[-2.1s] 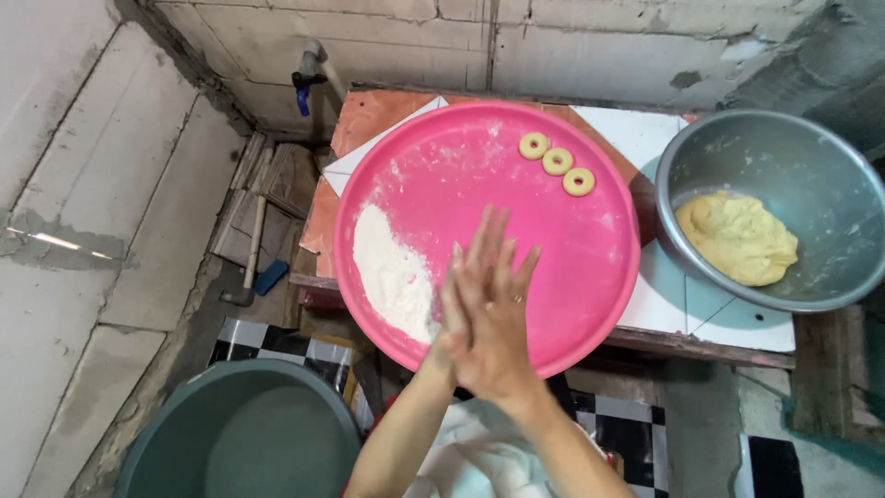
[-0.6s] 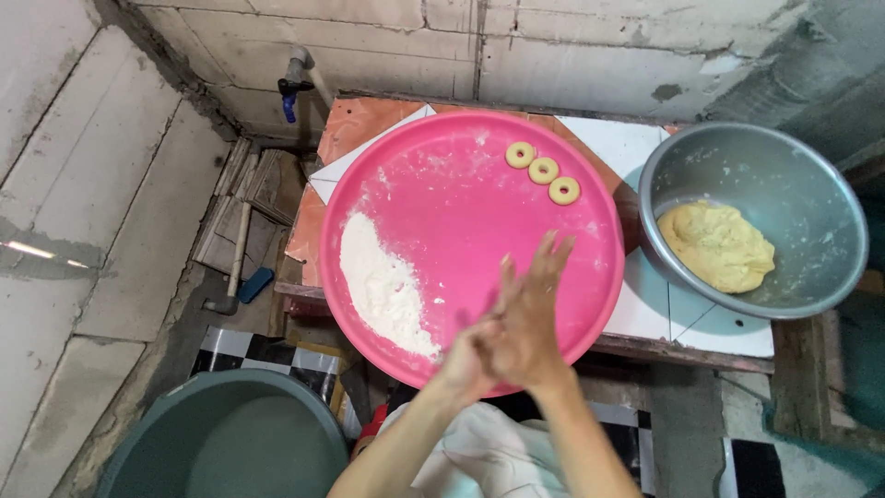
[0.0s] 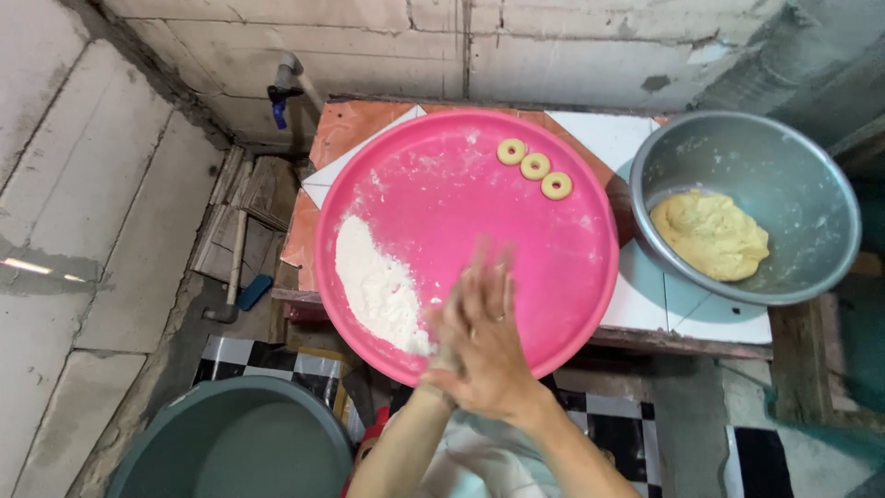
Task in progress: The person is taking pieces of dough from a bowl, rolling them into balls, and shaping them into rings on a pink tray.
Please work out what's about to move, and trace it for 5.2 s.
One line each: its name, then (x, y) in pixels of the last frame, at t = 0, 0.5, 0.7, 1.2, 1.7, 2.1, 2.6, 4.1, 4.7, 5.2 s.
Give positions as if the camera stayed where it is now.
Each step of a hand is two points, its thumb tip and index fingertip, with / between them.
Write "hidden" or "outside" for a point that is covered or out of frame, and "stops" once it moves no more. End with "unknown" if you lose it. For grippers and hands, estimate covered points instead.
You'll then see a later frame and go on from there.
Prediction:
small dough ball: hidden (492, 339) (493, 335) (497, 323) (485, 334) (461, 336) hidden hidden hidden (482, 321)
left hand: (475, 290)/(478, 240) (503, 324)/(517, 279) (493, 328)/(514, 277) (487, 283)/(510, 265) (474, 308)/(500, 274) (421, 312)/(454, 250) (449, 308)/(497, 250) (488, 323)/(523, 283) (498, 296)/(526, 283) (471, 294)/(493, 254)
right hand: (427, 343)/(433, 275) (484, 301)/(474, 306) (466, 316)/(472, 328) (513, 289)/(503, 309) (440, 326)/(464, 273) (413, 378)/(427, 291) (450, 351)/(466, 267) (504, 299)/(510, 280) (481, 325)/(506, 258) (463, 316)/(482, 251)

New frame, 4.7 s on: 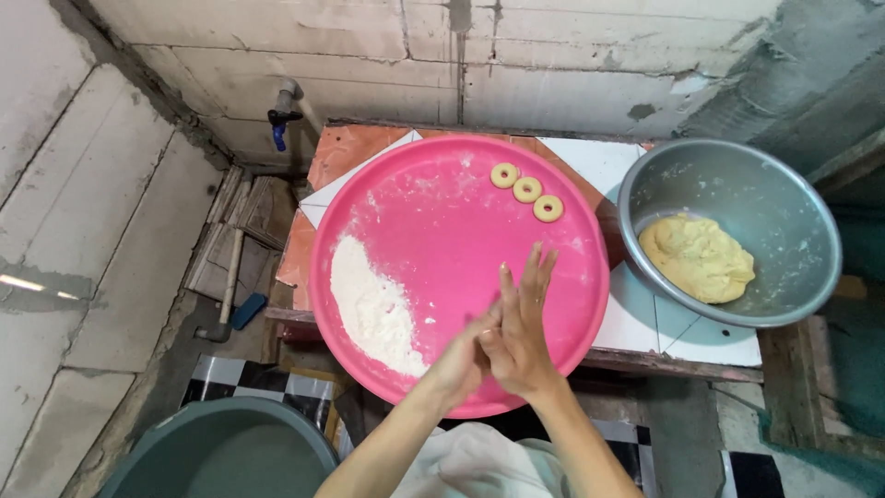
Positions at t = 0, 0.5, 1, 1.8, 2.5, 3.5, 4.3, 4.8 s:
small dough ball: hidden (479, 332) (468, 341) (472, 350) (456, 350) (475, 330) (469, 343) (477, 347)
left hand: (496, 308)/(523, 295) (469, 306)/(491, 266) (460, 307)/(487, 255) (453, 331)/(471, 258) (384, 309)/(438, 257) (434, 296)/(473, 258) (457, 314)/(469, 263) (487, 335)/(503, 308)
right hand: (479, 336)/(504, 269) (462, 326)/(481, 262) (459, 346)/(473, 279) (444, 342)/(462, 289) (439, 342)/(464, 261) (447, 331)/(466, 252) (437, 385)/(444, 309) (481, 325)/(496, 262)

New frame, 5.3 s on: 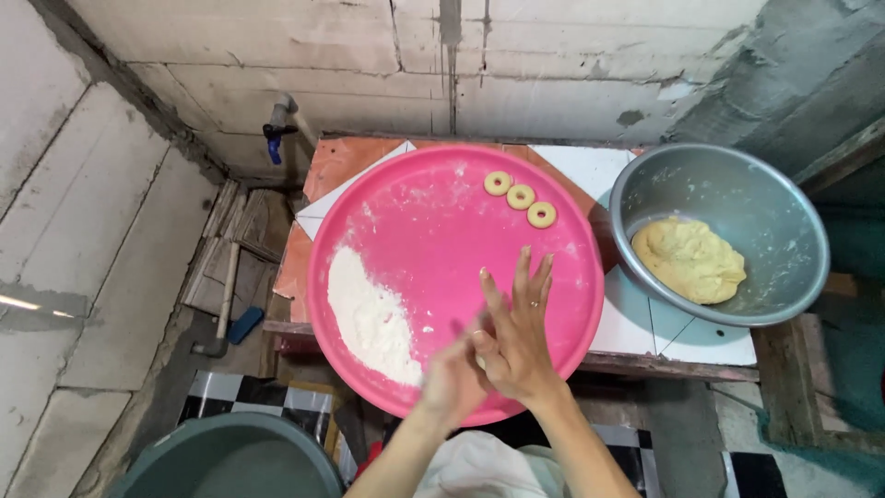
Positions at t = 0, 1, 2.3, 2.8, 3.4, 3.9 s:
small dough ball: (481, 360) (444, 367) (480, 350) (445, 348) hidden hidden
left hand: (478, 326)/(503, 299) (392, 379)/(427, 295) (436, 314)/(490, 299) (402, 283)/(449, 248) (425, 307)/(474, 273) (440, 329)/(473, 292)
right hand: (464, 334)/(486, 277) (466, 333)/(506, 284) (447, 353)/(464, 283) (421, 367)/(432, 285) (417, 360)/(417, 287) (418, 330)/(438, 257)

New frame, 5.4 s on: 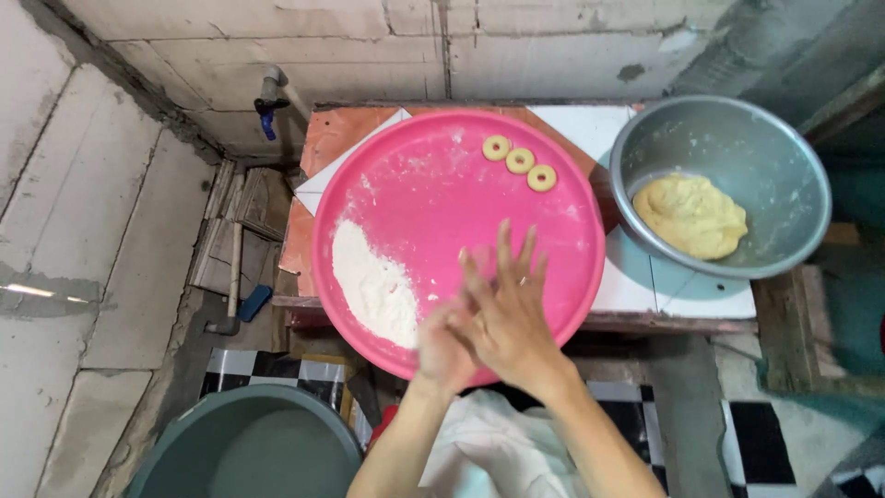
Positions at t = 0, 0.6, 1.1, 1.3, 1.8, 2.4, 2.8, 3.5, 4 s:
left hand: (429, 286)/(487, 250) (446, 277)/(491, 252) (481, 290)/(505, 256) (453, 278)/(467, 219) (481, 293)/(511, 258) (457, 288)/(467, 221) (458, 293)/(489, 244) (428, 268)/(469, 229) (438, 259)/(463, 214)
right hand: (432, 324)/(454, 252) (427, 321)/(450, 258) (451, 288)/(476, 227) (423, 356)/(416, 287) (458, 298)/(482, 217) (427, 336)/(423, 266) (436, 320)/(446, 253) (444, 332)/(447, 251) (435, 354)/(427, 278)

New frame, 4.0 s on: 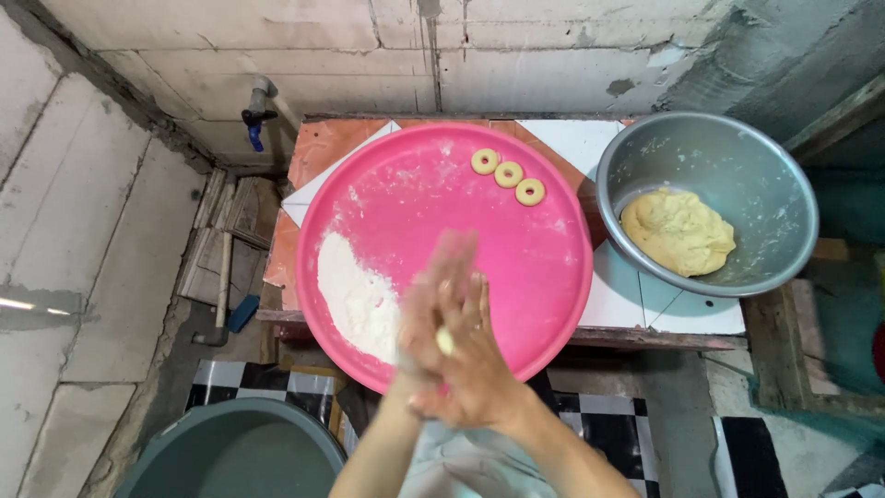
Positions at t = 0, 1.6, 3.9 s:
small dough ball: (445, 340) (448, 332) (478, 337)
left hand: (422, 286)/(450, 239) (389, 300)/(450, 254) (474, 322)/(490, 260)
right hand: (416, 387)/(409, 309) (413, 350)/(424, 267) (482, 327)/(492, 262)

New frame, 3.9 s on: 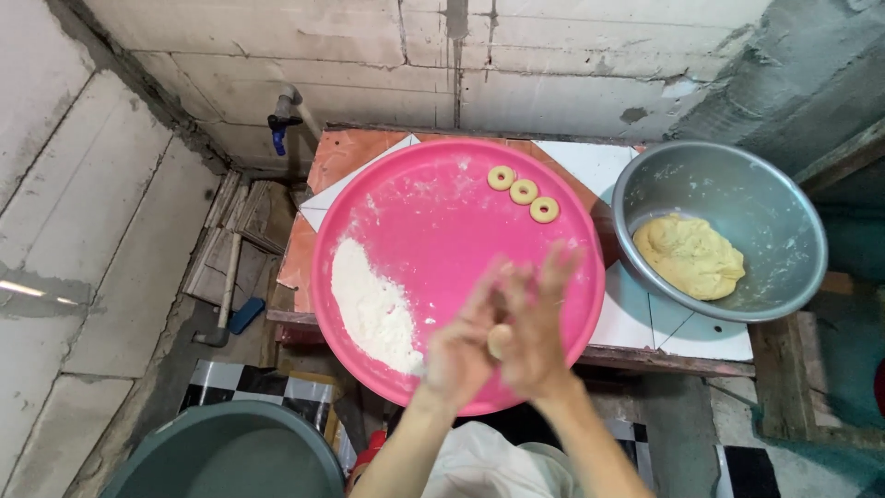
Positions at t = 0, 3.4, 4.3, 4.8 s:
small dough ball: (499, 340) (453, 361) (464, 358) (450, 361)
left hand: (493, 327)/(510, 268) (417, 303)/(455, 263) (423, 319)/(471, 286) (473, 300)/(501, 277)
right hand: (508, 329)/(521, 265) (404, 432)/(404, 344) (438, 364)/(442, 316) (456, 345)/(474, 279)

